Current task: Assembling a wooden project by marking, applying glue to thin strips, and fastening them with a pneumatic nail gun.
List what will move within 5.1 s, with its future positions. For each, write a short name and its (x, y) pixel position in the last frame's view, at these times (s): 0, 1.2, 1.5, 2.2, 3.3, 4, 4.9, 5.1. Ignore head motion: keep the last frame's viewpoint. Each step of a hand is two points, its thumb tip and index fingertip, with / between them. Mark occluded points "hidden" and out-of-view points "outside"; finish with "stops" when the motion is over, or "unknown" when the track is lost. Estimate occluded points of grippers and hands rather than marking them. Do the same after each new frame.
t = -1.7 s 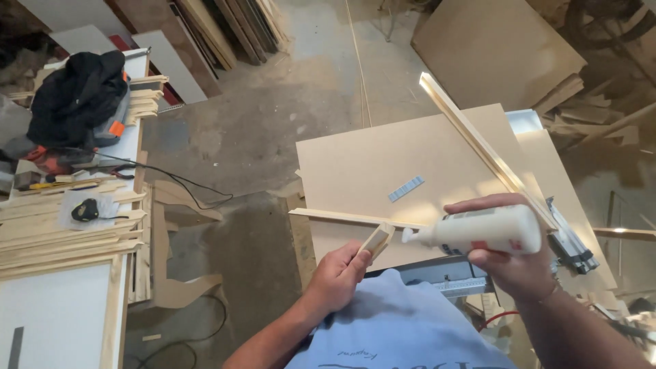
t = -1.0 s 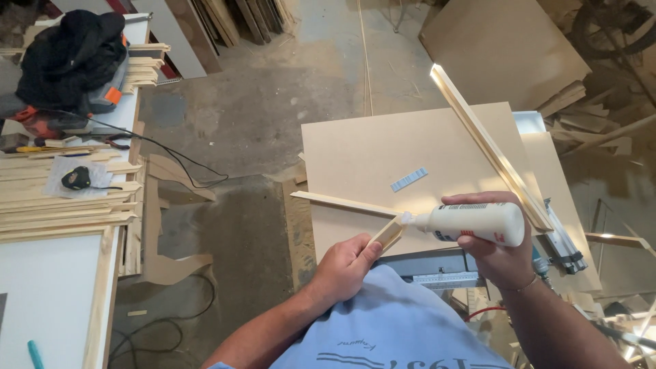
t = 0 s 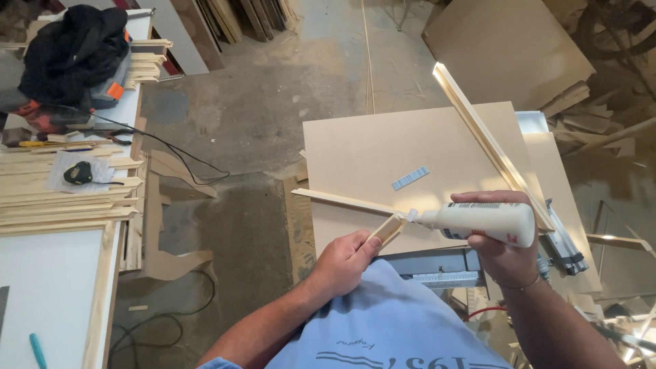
white glue bottle: (480, 221) (479, 228) (479, 227) (484, 226) (432, 216) (457, 250) (446, 235) (447, 230)
short mitered wooden strip: (384, 233) (390, 238) (391, 239) (394, 240) (320, 185) (317, 184) (302, 179) (300, 178)
left hand: (377, 238)/(369, 259) (383, 243)/(375, 266) (385, 244)/(376, 267) (386, 246)/(376, 268) (281, 161)/(293, 163) (338, 191)/(349, 199) (334, 188)/(339, 192) (334, 188)/(339, 192)
right hand: (469, 242)/(483, 202) (470, 249)/(484, 208) (470, 249)/(481, 206) (473, 248)/(485, 206) (451, 204)/(420, 197) (443, 272)/(466, 230) (430, 250)/(450, 215) (434, 246)/(453, 212)

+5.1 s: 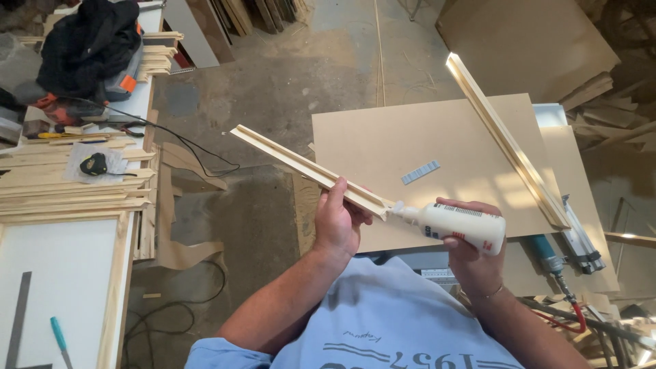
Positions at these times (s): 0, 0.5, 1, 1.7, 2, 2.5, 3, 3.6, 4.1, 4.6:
white glue bottle: (458, 225) (457, 228) (461, 219) (465, 224) (465, 229) (460, 225) (460, 221) (459, 218) (506, 167) hidden
short mitered wooden strip: (310, 171) (308, 170) (314, 170) (315, 170) (313, 170) (310, 168) (309, 167) (309, 168) (288, 151) (319, 160)
left hand: (343, 181)/(348, 185) (341, 179)/(346, 182) (348, 182)/(353, 185) (350, 183)/(355, 185) (347, 181)/(352, 185) (344, 180)/(349, 183) (344, 179)/(347, 181) (342, 179)/(346, 181) (341, 188)/(350, 193) (309, 201)/(309, 209)
right hand: (444, 241)/(465, 207) (447, 244)/(467, 207) (449, 235)/(469, 197) (449, 239)/(470, 204) (449, 242)/(471, 206) (448, 242)/(466, 205) (450, 237)/(465, 200) (450, 232)/(466, 194) (492, 172)/(498, 157) (473, 194)/(479, 192)

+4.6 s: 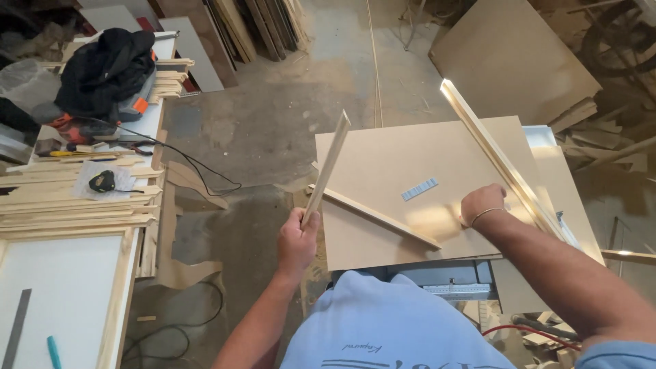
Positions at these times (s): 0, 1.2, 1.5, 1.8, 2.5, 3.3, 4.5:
short mitered wooden strip: (324, 176) (344, 223) (275, 214) (297, 210) (334, 180) (356, 194) (367, 204)
long mitered wooden strip: (375, 216) (375, 216) (370, 210) (388, 207) (428, 210) (476, 211) (494, 205)
left hand: (314, 216)/(314, 224) (323, 239)/(322, 251) (277, 212)/(283, 214) (296, 199)/(298, 197) (334, 181)/(335, 180) (353, 213)/(356, 199) (374, 226)/(358, 224)
right hand: (471, 211)/(477, 209) (370, 225)/(369, 214) (398, 239)/(404, 228) (417, 244)/(424, 243) (445, 258)/(444, 251) (453, 223)/(444, 184) (535, 199)/(493, 199)

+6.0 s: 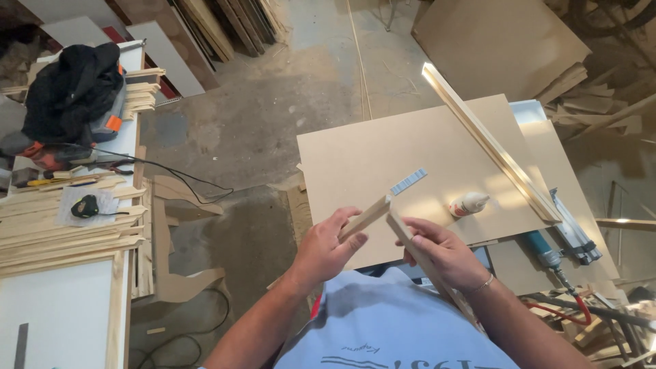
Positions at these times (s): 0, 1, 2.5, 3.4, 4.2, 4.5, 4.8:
short mitered wooden strip: (358, 223) (327, 246) (329, 250) (356, 242) (332, 254) stops
long mitered wooden strip: (428, 266) (424, 235) (426, 238) (435, 249) (428, 243) stops
left hand: (367, 236)/(363, 217) (359, 233)/(361, 221) (361, 237)/(364, 225) (357, 238)/(368, 238) (364, 239)/(370, 225) stops
right hand: (415, 242)/(399, 221) (418, 236)/(410, 210) (419, 236)/(410, 210) (434, 238)/(418, 217) (425, 241)/(415, 217) stops

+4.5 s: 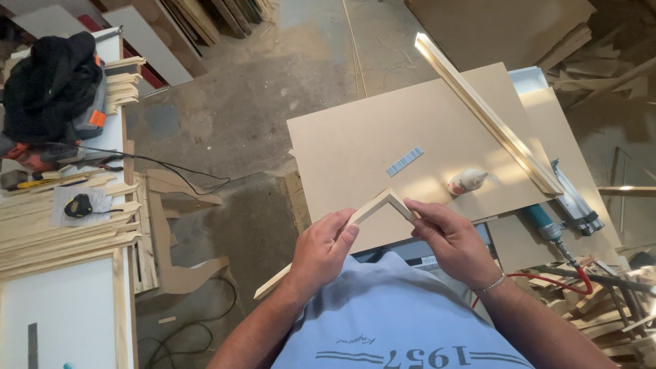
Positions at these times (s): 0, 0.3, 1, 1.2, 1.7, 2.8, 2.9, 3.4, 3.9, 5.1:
short mitered wooden strip: (323, 243) (322, 243) (126, 165) (206, 186) (286, 199) (278, 186) (278, 185) (279, 184) stops
long mitered wooden strip: (420, 225) (419, 225) (585, 157) (557, 158) (533, 149) (508, 177) (507, 171) (500, 164) (500, 157) (498, 154)
left hand: (354, 226)/(360, 210) (353, 225)/(360, 210) (119, 152)/(150, 135) (182, 162)/(202, 161) (308, 187)/(311, 189) (332, 192)/(329, 195) (334, 193)/(332, 196) (334, 194)/(337, 197) stops
right hand: (416, 223)/(405, 199) (415, 223)/(404, 199) (637, 116)/(603, 88) (552, 135)/(544, 129) (482, 147)/(472, 153) (450, 217)/(449, 198) (446, 215)/(445, 197) (443, 208)/(441, 190) stops

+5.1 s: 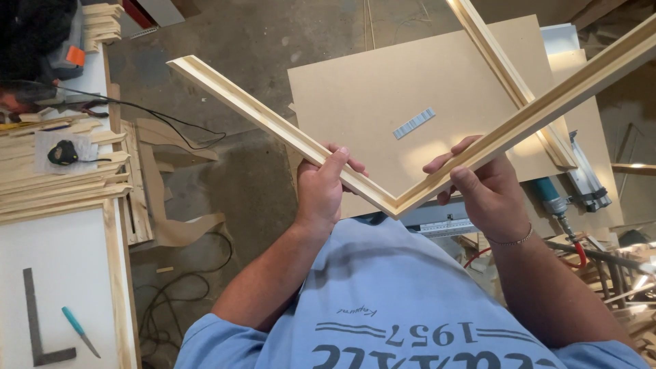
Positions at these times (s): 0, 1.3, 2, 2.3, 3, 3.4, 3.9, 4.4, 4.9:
short mitered wooden strip: (284, 134) (260, 148) (250, 154) (279, 171) (314, 150) (318, 141) (322, 156) stops
long mitered wooden strip: (535, 114) (555, 139) (583, 63) (551, 65) (546, 67) (546, 67) (546, 67) (529, 69) (425, 94)
stacked long wooden molding strips: (509, 76) (509, 76) (509, 76) (509, 76) (516, 82) (509, 84) (491, 89) (467, 105) (467, 105)
left hand: (345, 149)/(344, 153) (310, 149)/(307, 152) (269, 160)/(284, 159) (287, 173)/(297, 169) (321, 152)/(320, 167) (330, 148)/(322, 154) (333, 159)/(316, 155) (337, 162)/(317, 157) (338, 163)/(317, 156)
right hand: (457, 168)/(455, 151) (546, 148)/(537, 137) (599, 102)/(587, 105) (572, 86)/(561, 88) (518, 114)/(522, 103) (519, 127)/(525, 118) (524, 122)/(525, 113) (531, 97)/(540, 92) (446, 105)/(447, 103)

